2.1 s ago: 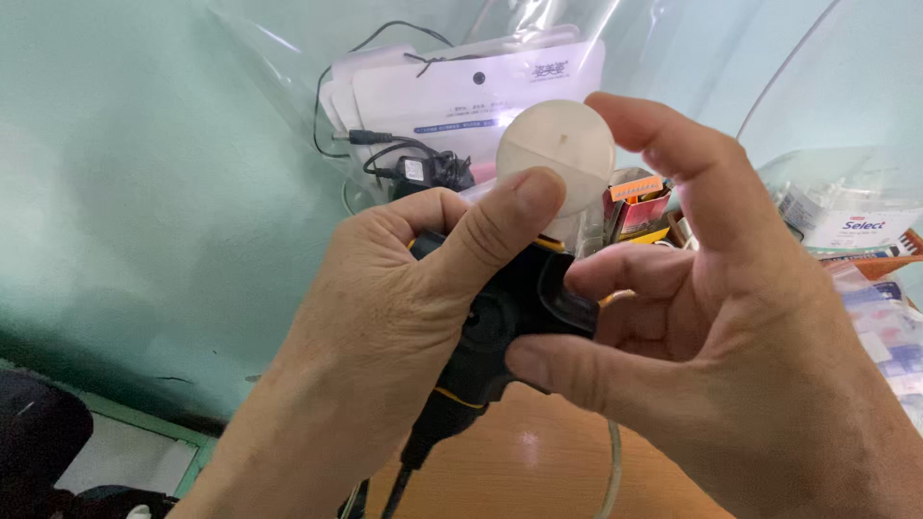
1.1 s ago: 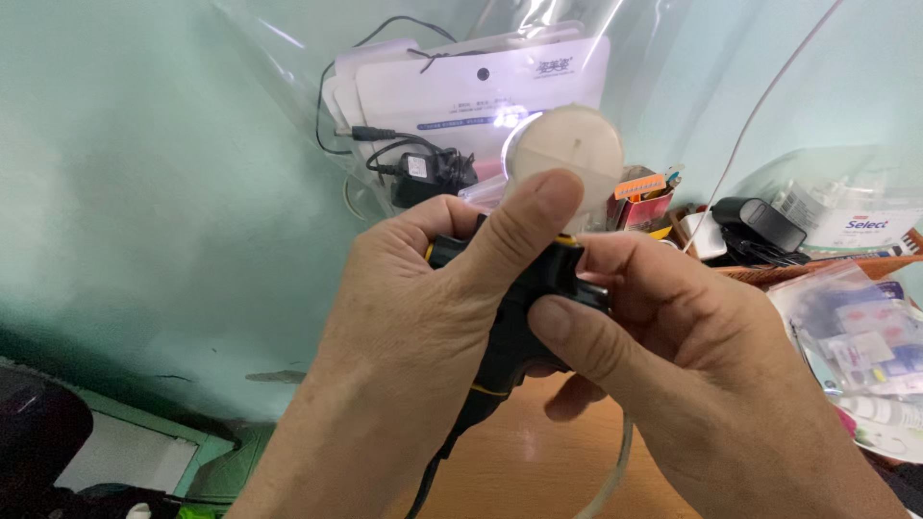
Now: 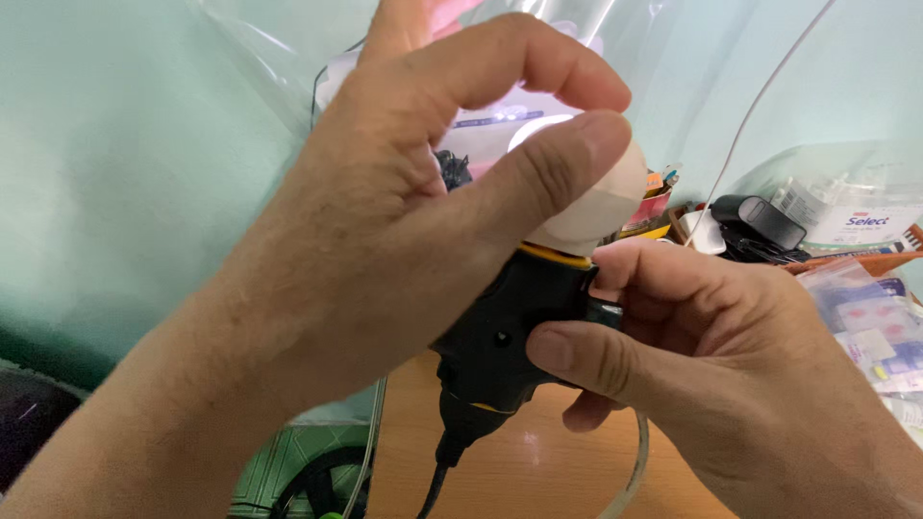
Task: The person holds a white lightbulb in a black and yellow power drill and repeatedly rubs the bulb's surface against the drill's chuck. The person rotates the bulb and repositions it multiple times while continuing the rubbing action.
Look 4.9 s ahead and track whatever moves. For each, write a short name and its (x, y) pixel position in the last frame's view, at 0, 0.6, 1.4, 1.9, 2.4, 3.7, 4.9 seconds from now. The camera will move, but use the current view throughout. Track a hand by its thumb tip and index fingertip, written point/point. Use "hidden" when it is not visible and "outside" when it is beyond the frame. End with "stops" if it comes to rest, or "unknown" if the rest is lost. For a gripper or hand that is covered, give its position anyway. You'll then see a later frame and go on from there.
white round plug-in lamp: (588, 180) (604, 175) (629, 162) (579, 141) (595, 150) (556, 133) (612, 163)
black and yellow multi-outlet socket: (508, 332) (515, 327) (540, 309) (511, 306) (517, 317) (492, 306) (531, 320)
left hand: (587, 140)/(586, 137) (592, 139)/(560, 138) (578, 150)/(572, 177) (548, 169)/(530, 274) (563, 182)/(545, 286) (530, 159)/(520, 263) (666, 114)/(625, 111)
right hand: (553, 328)/(542, 304) (571, 324)/(579, 306) (593, 304)/(607, 302) (632, 259)/(617, 275) outside/(775, 8) unknown

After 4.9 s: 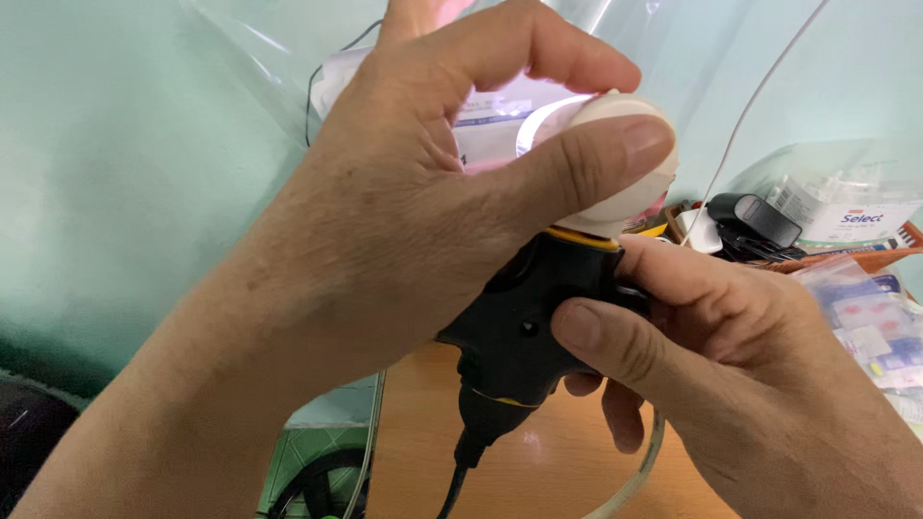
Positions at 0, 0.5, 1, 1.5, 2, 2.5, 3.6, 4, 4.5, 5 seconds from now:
white round plug-in lamp: (613, 161) (634, 167) (602, 147) (541, 143) (574, 130) (523, 21) (583, 131) (599, 121) (613, 118) (585, 141)
black and yellow multi-outlet socket: (531, 320) (544, 312) (525, 316) (495, 311) (512, 311) (487, 232) (523, 289) (527, 290) (537, 301) (525, 334)
left hand: (672, 111)/(627, 108) (325, 97)/(349, 50) (541, 168)/(582, 280) (535, 177)/(526, 281) (566, 162)/(559, 277) (530, 50)/(513, 202) (575, 117)/(576, 252) (587, 115)/(579, 246) (619, 115)/(591, 257) (617, 120)/(611, 269)
right hand: (584, 317)/(568, 307) (590, 297)/(566, 277) (571, 300)/(559, 287) (588, 248)/(644, 137) (589, 209)/(583, 92) (538, 259)/(523, 209) (543, 288)/(525, 289) (547, 287)/(647, 53) (557, 279)/(621, 54) (536, 295)/(575, 98)

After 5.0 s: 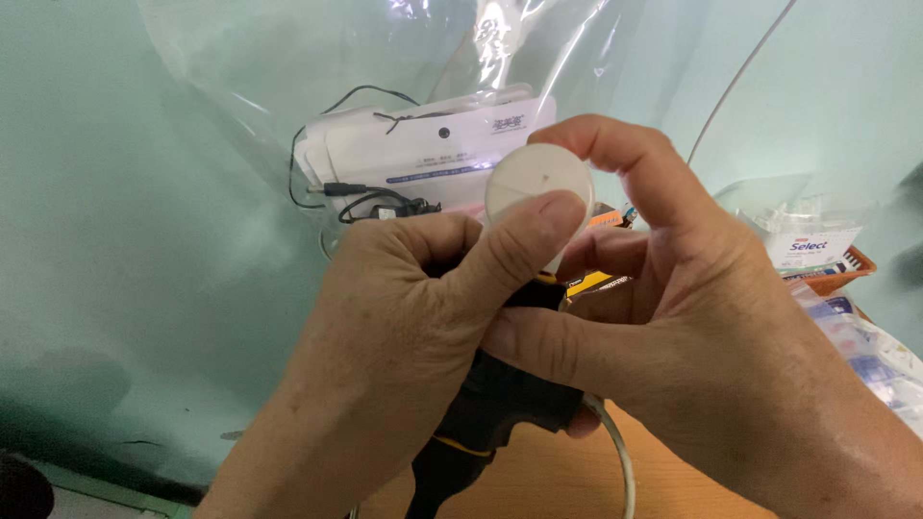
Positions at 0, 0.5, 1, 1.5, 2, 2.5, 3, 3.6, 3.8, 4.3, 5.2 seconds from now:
white round plug-in lamp: (539, 196) (484, 128) (505, 200) (504, 199) (521, 190) (509, 180) (495, 164) (469, 214) (491, 215) (494, 204) (493, 200)
black and yellow multi-outlet socket: (498, 368) (470, 299) (456, 332) (467, 342) (480, 345) (472, 337) (472, 309) (430, 354) (443, 353) (445, 343) (450, 348)
left hand: (558, 184)/(571, 305) (484, 145)/(488, 259) (60, 130)/(119, 101) (467, 216)/(486, 319) (496, 208)/(517, 305) (489, 188)/(517, 281) (476, 171)/(493, 271) (466, 132)/(470, 158) (497, 143)/(480, 158) (326, 116)/(347, 110) (471, 225)/(484, 323)
right hand: (507, 331)/(532, 157) (488, 333)/(498, 272) (496, 338)/(490, 344) (498, 344)/(498, 358) (503, 331)/(536, 137) (508, 301)/(541, 157) (532, 234)/(538, 177) (465, 357)/(448, 331) (478, 362)/(472, 341) (485, 351)/(467, 335) (480, 346)/(537, 231)

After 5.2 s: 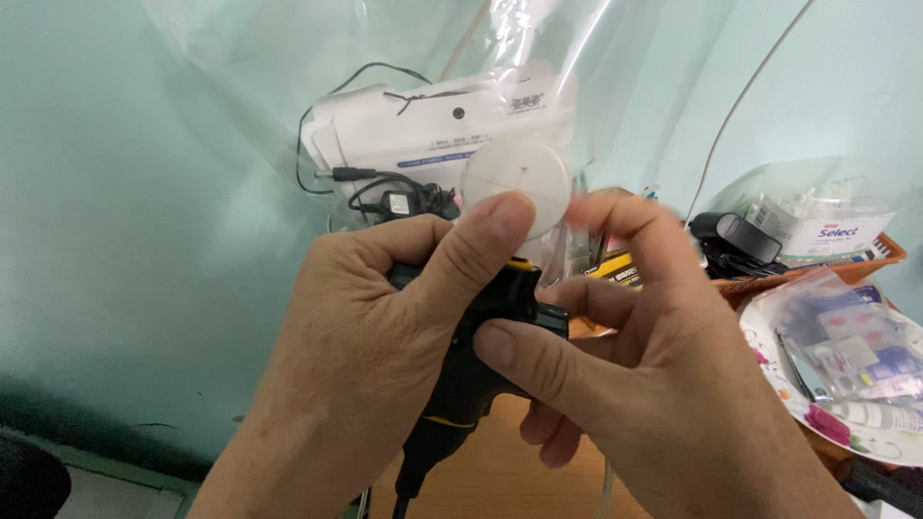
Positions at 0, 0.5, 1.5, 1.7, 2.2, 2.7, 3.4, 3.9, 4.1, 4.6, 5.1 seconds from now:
white round plug-in lamp: (516, 189) (543, 186) (544, 194) (540, 195) (553, 194) (592, 185) (611, 208) (579, 183) (579, 171) (563, 217) (549, 233)
black and yellow multi-outlet socket: (469, 346) (479, 358) (481, 322) (477, 323) (501, 339) (526, 339) (538, 359) (518, 337) (519, 326) (507, 366) (496, 375)
left hand: (493, 216)/(504, 320) (519, 217)/(531, 311) (46, 50)/(83, 20) outside/(200, 8) (524, 223)/(532, 306) (572, 206)/(574, 299) (608, 225)/(572, 330) (573, 199)/(556, 313) (577, 189)/(573, 289) (595, 216)/(544, 150) (598, 218)/(568, 196)
right hand: (500, 344)/(560, 222) (507, 355)/(562, 138) (534, 344)/(536, 366) (529, 342)/(532, 366) (536, 349)/(556, 296) (560, 333)/(607, 139) (588, 299)/(610, 178) (627, 277)/(681, 154) (588, 307)/(579, 253) (533, 350)/(528, 364) (524, 375)/(527, 382)

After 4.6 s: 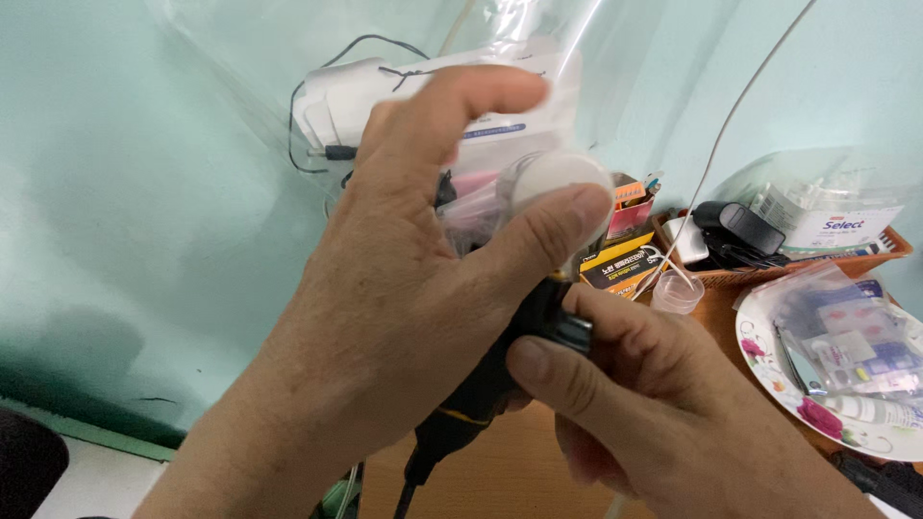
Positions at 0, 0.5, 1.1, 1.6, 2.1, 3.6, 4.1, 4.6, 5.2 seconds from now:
white round plug-in lamp: (558, 202) (544, 218) (552, 177) (556, 194) (557, 193) (580, 148) (589, 143) (540, 99) (506, 189)
black and yellow multi-outlet socket: (498, 353) (487, 362) (507, 329) (482, 326) (486, 327) (518, 328) (515, 343) (507, 291) (441, 340)
left hand: (589, 202)/(540, 130) (592, 203)/(563, 180) (576, 139)/(519, 49) outside (508, 87)/(538, 195) (599, 163)/(546, 285) (620, 165)/(551, 294) (557, 115)/(502, 268) (299, 59)/(335, 20)
right hand: (524, 339)/(520, 351) (514, 363)/(519, 370) (537, 339)/(534, 356) (527, 342)/(531, 351) (526, 348)/(521, 351) (632, 218)/(623, 106) (622, 233)/(616, 97) (512, 337)/(498, 311) (498, 349)/(483, 356)

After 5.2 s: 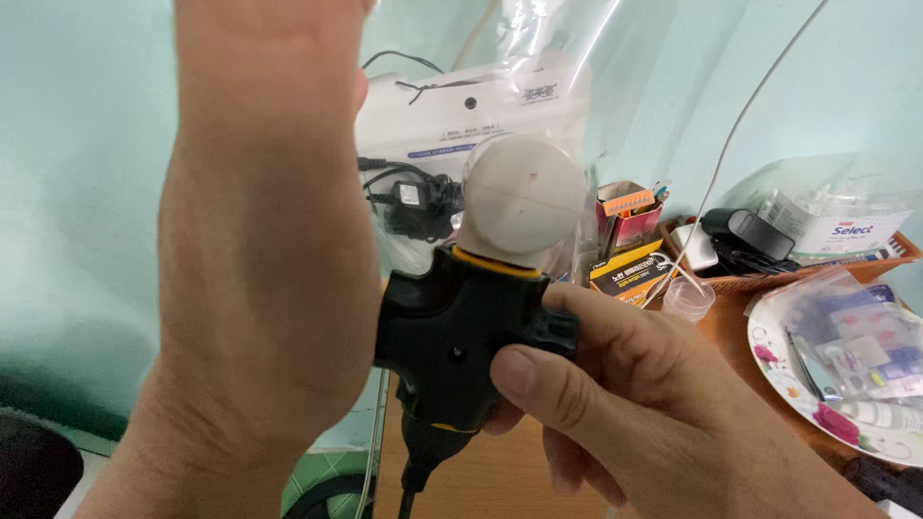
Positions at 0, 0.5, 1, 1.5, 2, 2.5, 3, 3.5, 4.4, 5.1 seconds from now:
white round plug-in lamp: (524, 196) (514, 226) (560, 159) (592, 138) (612, 125) (588, 105) (587, 119) (554, 161) (537, 138) (538, 132)
black and yellow multi-outlet socket: (461, 343) (453, 368) (505, 321) (521, 320) (532, 312) (511, 296) (524, 293) (489, 313) (480, 294) (481, 292)
left hand: (340, 75)/(367, 38) (395, 77)/(428, 81) (549, 188)/(539, 301) (596, 169)/(546, 306) (620, 163)/(563, 296) (598, 133)/(538, 275) (559, 118)/(524, 233) (321, 16)/outside (516, 45)/(563, 77) (547, 47)/(547, 85)
right hand: (519, 351)/(502, 359) (508, 376)/(505, 380) (546, 329)/(534, 340) (621, 250)/(617, 102) (650, 223)/(655, 120) (824, 56)/(707, 79) (587, 302)/(578, 262) (552, 324)/(547, 266) (523, 313)/(552, 223) (538, 310)/(571, 190)

